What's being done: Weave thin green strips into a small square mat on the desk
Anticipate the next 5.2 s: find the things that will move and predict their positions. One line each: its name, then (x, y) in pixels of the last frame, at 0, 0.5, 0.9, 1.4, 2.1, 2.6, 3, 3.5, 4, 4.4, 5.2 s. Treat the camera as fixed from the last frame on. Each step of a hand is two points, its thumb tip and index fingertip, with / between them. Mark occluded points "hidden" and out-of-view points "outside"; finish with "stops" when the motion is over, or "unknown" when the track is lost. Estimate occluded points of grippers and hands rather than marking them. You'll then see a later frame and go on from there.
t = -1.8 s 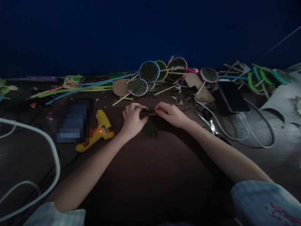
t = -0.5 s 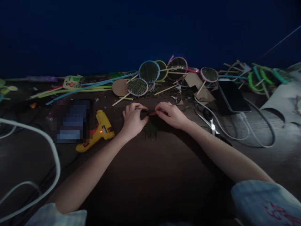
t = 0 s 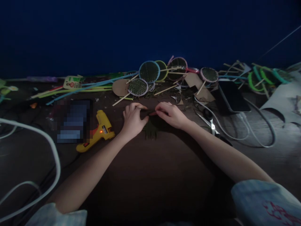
left hand: (145, 117)/(146, 110) (146, 117)/(146, 111) (146, 117)/(146, 112) (146, 117)/(146, 112) (146, 118)/(148, 114) (146, 116)/(147, 116) (146, 115)/(149, 116) (145, 116)/(147, 117) stops
right hand: (158, 111)/(157, 114) (158, 112)/(157, 114) (158, 112)/(157, 114) (157, 111)/(156, 112) (157, 111)/(156, 113) (158, 110)/(157, 112) (160, 105)/(159, 108) (161, 113)/(161, 117) (160, 117)/(160, 120) (155, 119)/(156, 121) (152, 121)/(158, 122)

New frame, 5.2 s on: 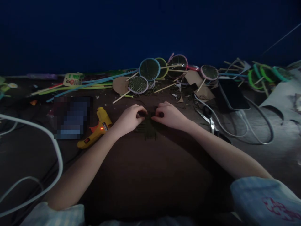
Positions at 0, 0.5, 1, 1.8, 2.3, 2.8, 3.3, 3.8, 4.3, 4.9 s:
right hand: (152, 118)/(158, 119) (152, 120)/(158, 120) (153, 119)/(158, 120) (153, 119)/(158, 119) (153, 119)/(158, 119) (153, 120)/(158, 120) (154, 119)/(157, 119) (152, 120)/(156, 118) (153, 116)/(155, 115) (158, 107)/(154, 109)

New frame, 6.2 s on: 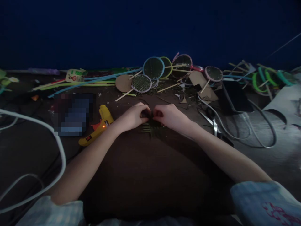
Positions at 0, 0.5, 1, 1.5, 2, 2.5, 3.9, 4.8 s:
left hand: (146, 120)/(150, 116) (146, 120)/(150, 116) (146, 119)/(150, 115) (146, 120)/(149, 115) (146, 119)/(148, 116) (142, 115)/(145, 110) (145, 121)/(146, 121) (148, 118)/(147, 120)

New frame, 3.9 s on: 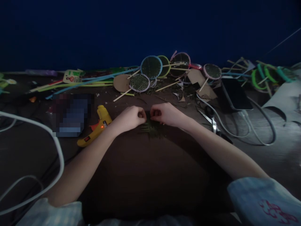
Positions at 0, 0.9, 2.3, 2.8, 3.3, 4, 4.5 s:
right hand: (153, 119)/(152, 118) (153, 119)/(152, 118) (152, 119)/(152, 118) (152, 119)/(151, 117) (153, 117)/(151, 118) (153, 118)/(153, 117) (155, 106)/(156, 106)

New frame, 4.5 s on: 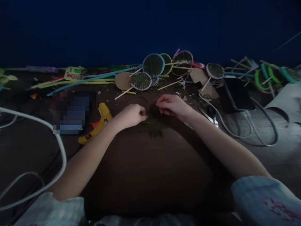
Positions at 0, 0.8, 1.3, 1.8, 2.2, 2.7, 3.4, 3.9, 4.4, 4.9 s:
left hand: (148, 118)/(143, 121) (147, 118)/(143, 120) (147, 118)/(143, 121) (147, 119)/(143, 121) (147, 119)/(143, 121) (148, 118)/(142, 115) (148, 118)/(148, 116) stops
right hand: (156, 105)/(158, 105) (152, 116)/(153, 116) (152, 118)/(154, 116) (155, 116)/(154, 112) (160, 116)/(159, 113) (160, 115)/(158, 113) (160, 115)/(155, 115) (161, 117)/(154, 114) (160, 118)/(155, 114) (152, 118)/(153, 114)

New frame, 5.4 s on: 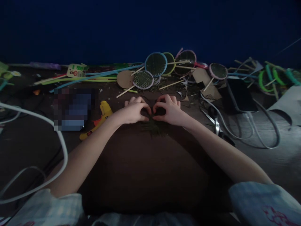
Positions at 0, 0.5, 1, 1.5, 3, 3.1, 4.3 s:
right hand: (153, 118)/(155, 113) (154, 119)/(155, 113) (152, 118)/(154, 113) (157, 117)/(156, 114) (160, 120)/(159, 117) (160, 120)/(158, 117) (158, 121)/(158, 117)

